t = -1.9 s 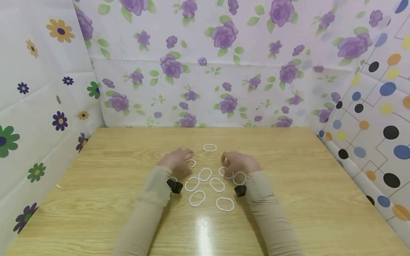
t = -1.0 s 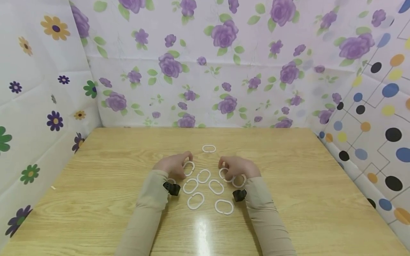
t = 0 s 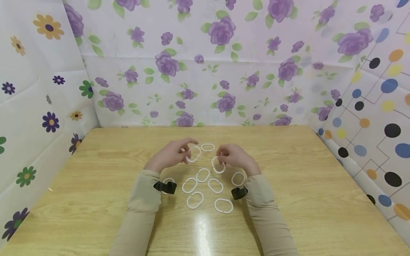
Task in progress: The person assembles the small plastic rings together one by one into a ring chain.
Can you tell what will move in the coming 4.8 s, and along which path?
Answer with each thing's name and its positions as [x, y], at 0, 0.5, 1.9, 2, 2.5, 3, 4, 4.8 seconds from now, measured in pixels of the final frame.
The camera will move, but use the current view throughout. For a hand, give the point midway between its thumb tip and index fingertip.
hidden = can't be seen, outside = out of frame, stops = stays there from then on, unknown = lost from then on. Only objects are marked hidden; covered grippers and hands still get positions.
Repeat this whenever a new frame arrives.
white plastic ring: [193, 154] [198, 156] [207, 156] [207, 156] [204, 154] [202, 153] [199, 151] [202, 152]
white plastic ring: [218, 165] [211, 162] [210, 154] [210, 154] [202, 163] [199, 161] stops
white plastic ring: [215, 186] [215, 186] [215, 186] [215, 186] [215, 186] [215, 186] [214, 160] [212, 139]
left hand: [192, 149] [196, 154] [200, 157] [201, 156] [198, 156] [195, 154] [194, 155] [197, 158]
right hand: [215, 157] [209, 154] [212, 148] [211, 148] [208, 154] [211, 176] [216, 159] [214, 144]

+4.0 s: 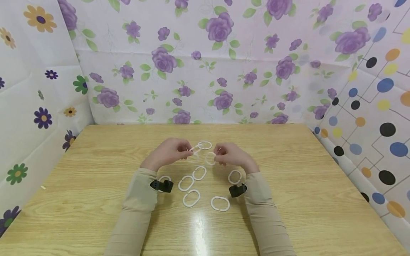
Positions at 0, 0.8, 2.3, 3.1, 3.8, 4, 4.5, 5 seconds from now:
white plastic ring: [195, 149] [199, 150] [198, 152] [200, 151] [204, 154] [199, 154] [199, 154] [197, 147]
white plastic ring: [193, 159] [195, 162] [195, 162] [197, 159] [205, 164] [191, 166] [196, 169] [196, 158]
white plastic ring: [211, 158] [209, 137] [202, 147] [206, 146] [206, 143] [205, 144] [201, 144] [199, 137]
left hand: [190, 153] [193, 156] [194, 155] [192, 152] [192, 151] [195, 149] [195, 148] [193, 142]
right hand: [213, 157] [211, 142] [202, 151] [209, 147] [210, 144] [207, 145] [203, 147] [202, 151]

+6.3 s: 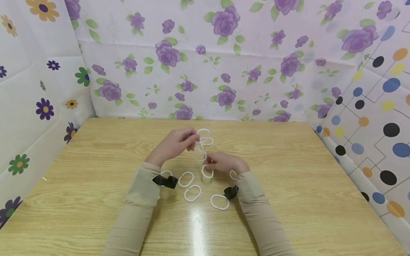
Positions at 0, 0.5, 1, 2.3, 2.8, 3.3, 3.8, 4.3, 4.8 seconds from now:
white plastic ring: [201, 156] [200, 157] [199, 161] [202, 162] [204, 162] [212, 165] [206, 164] [199, 163] [202, 165]
white plastic ring: [202, 134] [202, 135] [203, 139] [207, 141] [207, 142] hidden hidden hidden hidden
white plastic ring: [208, 171] [210, 157] [213, 151] [215, 147] [217, 133] [212, 134] [208, 136] stops
right hand: [204, 164] [208, 150] [212, 144] [213, 140] [218, 131] [215, 132] [214, 135] [232, 163] [233, 167]

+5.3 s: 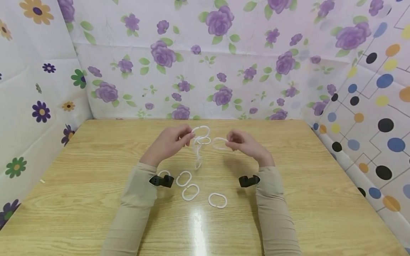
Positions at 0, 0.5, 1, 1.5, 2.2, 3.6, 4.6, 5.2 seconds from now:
white plastic ring: [220, 144] [220, 123] [210, 125] [207, 127] [209, 132] [202, 138] [197, 128] [199, 130]
white plastic ring: [190, 192] [190, 192] [190, 192] [190, 192] [190, 192] [190, 192] [190, 191] [200, 192]
right hand: [224, 143] [223, 127] [214, 128] [211, 132] [212, 133] [205, 138] [193, 182] [199, 181]

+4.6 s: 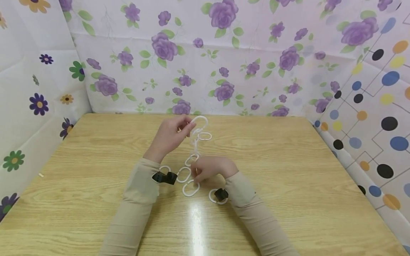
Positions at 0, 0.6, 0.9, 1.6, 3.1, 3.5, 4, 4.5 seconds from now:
white plastic ring: [199, 124] [201, 126] [201, 127] [201, 128] [207, 137] hidden hidden hidden
white plastic ring: [191, 188] [201, 188] [204, 172] [208, 148] [215, 127] [206, 132] [199, 127] [197, 125]
left hand: [193, 125] [194, 128] [194, 130] [194, 129] [200, 139] [198, 135] [191, 129] [189, 126]
right hand: [193, 179] [200, 178] [206, 166] [212, 144] [220, 127] [212, 134] [206, 147] [188, 181]

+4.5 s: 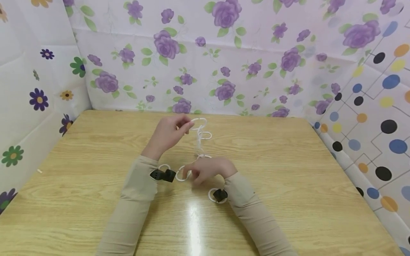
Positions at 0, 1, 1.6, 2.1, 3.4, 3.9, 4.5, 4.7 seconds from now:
white plastic ring: [199, 124] [201, 129] [205, 135] [205, 135] hidden hidden hidden hidden
white plastic ring: [183, 174] [200, 144] [212, 140] [210, 140] [202, 131] [198, 125] stops
white plastic ring: [218, 196] [218, 196] [218, 196] [218, 196] [218, 196] [217, 195] [212, 184] [206, 177]
left hand: [190, 125] [192, 128] [197, 135] [199, 138] [194, 133] [191, 128] stops
right hand: [188, 180] [204, 149] [216, 134] [214, 134] [210, 163] [215, 183] [207, 175] [204, 169]

